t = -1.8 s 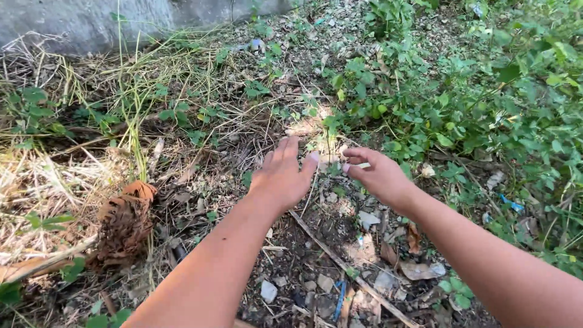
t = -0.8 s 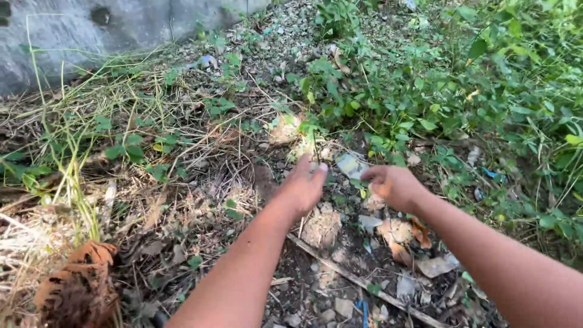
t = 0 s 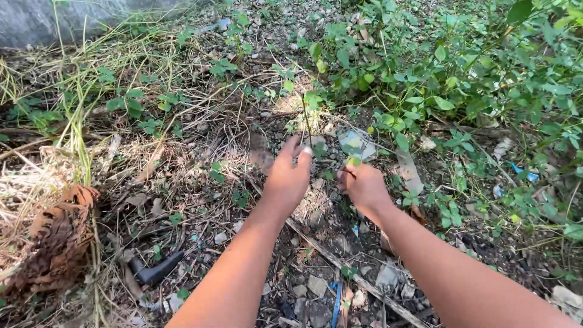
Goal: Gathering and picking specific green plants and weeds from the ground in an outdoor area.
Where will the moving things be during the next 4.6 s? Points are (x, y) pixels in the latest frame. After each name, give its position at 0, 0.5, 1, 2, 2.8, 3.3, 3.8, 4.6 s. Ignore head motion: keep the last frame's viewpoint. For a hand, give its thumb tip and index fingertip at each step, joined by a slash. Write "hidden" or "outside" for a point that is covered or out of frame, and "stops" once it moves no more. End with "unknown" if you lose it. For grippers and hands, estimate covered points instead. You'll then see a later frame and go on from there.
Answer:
bunch of leafy green weeds: (352, 164) (318, 153) (275, 150) (293, 159) (269, 153) (277, 142) (230, 151) (178, 161)
left hand: (304, 152)/(296, 139) (313, 164)/(313, 152) (270, 165)/(282, 165) (289, 175)/(297, 171) (268, 179)/(273, 175) (274, 173)/(280, 169) (245, 178)/(253, 180) (194, 189)/(205, 186)
right hand: (342, 168)/(338, 180) (323, 154)/(325, 157) (325, 186)/(319, 178) (299, 150)/(298, 147) (298, 172)/(292, 176) (291, 144)/(287, 155) (239, 167)/(244, 175) (225, 180)/(223, 183)

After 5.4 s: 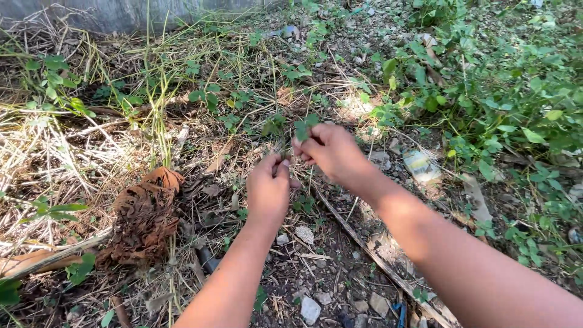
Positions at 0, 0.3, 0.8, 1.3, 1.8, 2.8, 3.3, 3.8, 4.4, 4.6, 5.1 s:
bunch of leafy green weeds: (276, 135) (262, 139) (246, 158) (264, 159) (309, 133) (439, 172) (449, 181) (467, 183) (547, 209) (546, 212) (524, 227)
left hand: (284, 165)/(293, 161) (275, 165)/(278, 153) (260, 189)/(272, 189) (270, 191)/(278, 192) (327, 165)/(339, 170) (439, 212)/(447, 215) (450, 218)/(454, 221) (463, 217)/(472, 220) (545, 235)/(554, 237) (554, 251)/(547, 251) (525, 252)/(511, 254)
right hand: (297, 143)/(297, 148) (297, 165)/(294, 166) (300, 196)/(297, 191) (304, 195)/(302, 195) (332, 156)/(330, 153) (482, 227)/(476, 223) (470, 242)/(466, 242) (488, 246)/(482, 249) (576, 242)/(559, 240) (579, 246)/(562, 244) (528, 283)/(525, 269)

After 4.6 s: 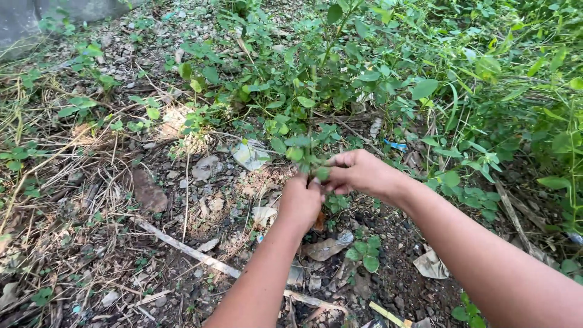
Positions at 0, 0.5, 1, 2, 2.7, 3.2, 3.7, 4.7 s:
bunch of leafy green weeds: (304, 153) (302, 171) (304, 171) (342, 171) (341, 169) (343, 163) (351, 161) (396, 170)
left hand: (316, 183)/(320, 184) (304, 192)/(306, 197) (301, 193)/(311, 195) (340, 193)/(350, 197) (340, 191)/(350, 193) (341, 184)/(350, 185) (349, 180)/(355, 184) (380, 194)/(387, 191)
right hand: (322, 172)/(319, 175) (336, 213)/(337, 201) (336, 198)/(336, 203) (383, 215)/(387, 226) (385, 191)/(392, 190) (386, 200)/(386, 207) (381, 200)/(374, 205) (394, 196)/(394, 191)

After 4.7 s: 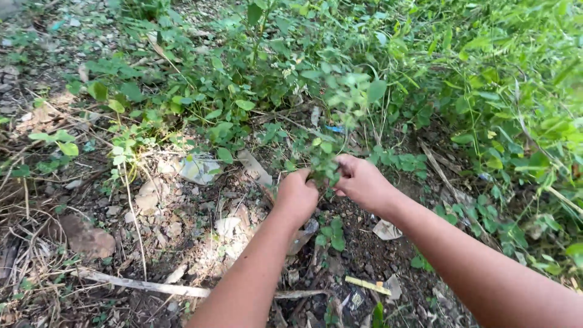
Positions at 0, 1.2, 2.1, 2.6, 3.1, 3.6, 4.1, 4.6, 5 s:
bunch of leafy green weeds: (323, 155) (301, 175) (302, 175) (300, 178) (308, 158) (302, 148) (294, 153) (287, 159) (300, 154)
left hand: (313, 181)/(320, 177) (300, 203)/(305, 205) (304, 200)/(304, 203) (302, 205)/(305, 210) (311, 188)/(319, 196) (308, 174)/(316, 178) (302, 177)/(302, 170) (296, 182)/(295, 177) (309, 179)/(308, 174)
right hand: (327, 180)/(327, 174) (341, 229)/(339, 230) (335, 237)/(336, 234) (334, 229)/(335, 232) (330, 171)/(328, 175) (344, 169)/(341, 167) (326, 188)/(320, 178) (319, 185)/(315, 186) (341, 165)/(338, 164)

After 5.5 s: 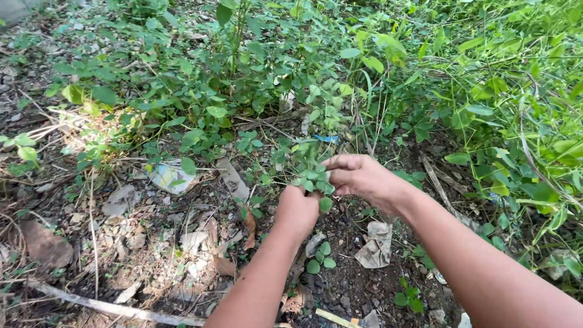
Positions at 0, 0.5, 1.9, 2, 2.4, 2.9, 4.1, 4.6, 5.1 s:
bunch of leafy green weeds: (310, 164) (305, 158) (301, 162) (300, 160) (278, 157) (265, 159) (228, 155) (217, 151) (213, 156)
left hand: (318, 190)/(323, 199) (313, 185)/(318, 188) (313, 189)/(314, 193) (311, 190)/(313, 194) (287, 188)/(287, 190) (278, 189)/(276, 195) (243, 182)/(252, 188) (224, 198)/(226, 198) (219, 197)/(218, 195)
right hand: (330, 176)/(321, 172) (357, 193)/(355, 188) (318, 179)/(312, 174) (315, 181)/(305, 174) (320, 172)/(316, 165) (310, 175)/(307, 180) (250, 160)/(247, 161) (283, 169)/(274, 162) (272, 179)/(269, 179)

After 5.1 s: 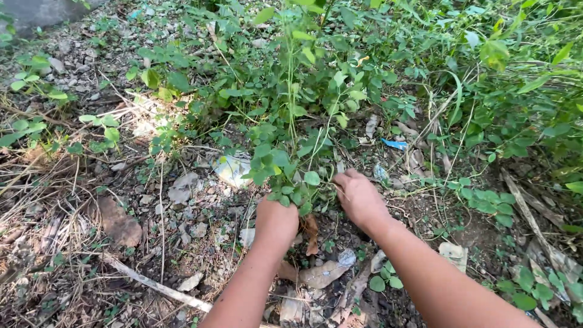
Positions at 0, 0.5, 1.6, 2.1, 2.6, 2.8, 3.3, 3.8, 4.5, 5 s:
bunch of leafy green weeds: (286, 159) (284, 158) (171, 124) (184, 134) (204, 139) (199, 144) (199, 152) (174, 150) (167, 150) (205, 137)
left hand: (289, 204)/(285, 200) (293, 201)/(296, 203) (148, 182)/(151, 177) (174, 186)/(185, 192) (197, 180)/(204, 184) (199, 192)/(205, 194) (208, 187)/(208, 187) (189, 188)/(201, 190) (186, 186)/(195, 191) (215, 176)/(214, 179)
right hand: (340, 188)/(337, 188) (338, 173)/(334, 178) (238, 153)/(233, 148) (265, 150)/(262, 147) (238, 184)/(238, 180) (235, 181)/(232, 180) (224, 157)/(226, 161) (235, 142)/(237, 145) (252, 162)/(244, 148) (263, 158)/(250, 142)

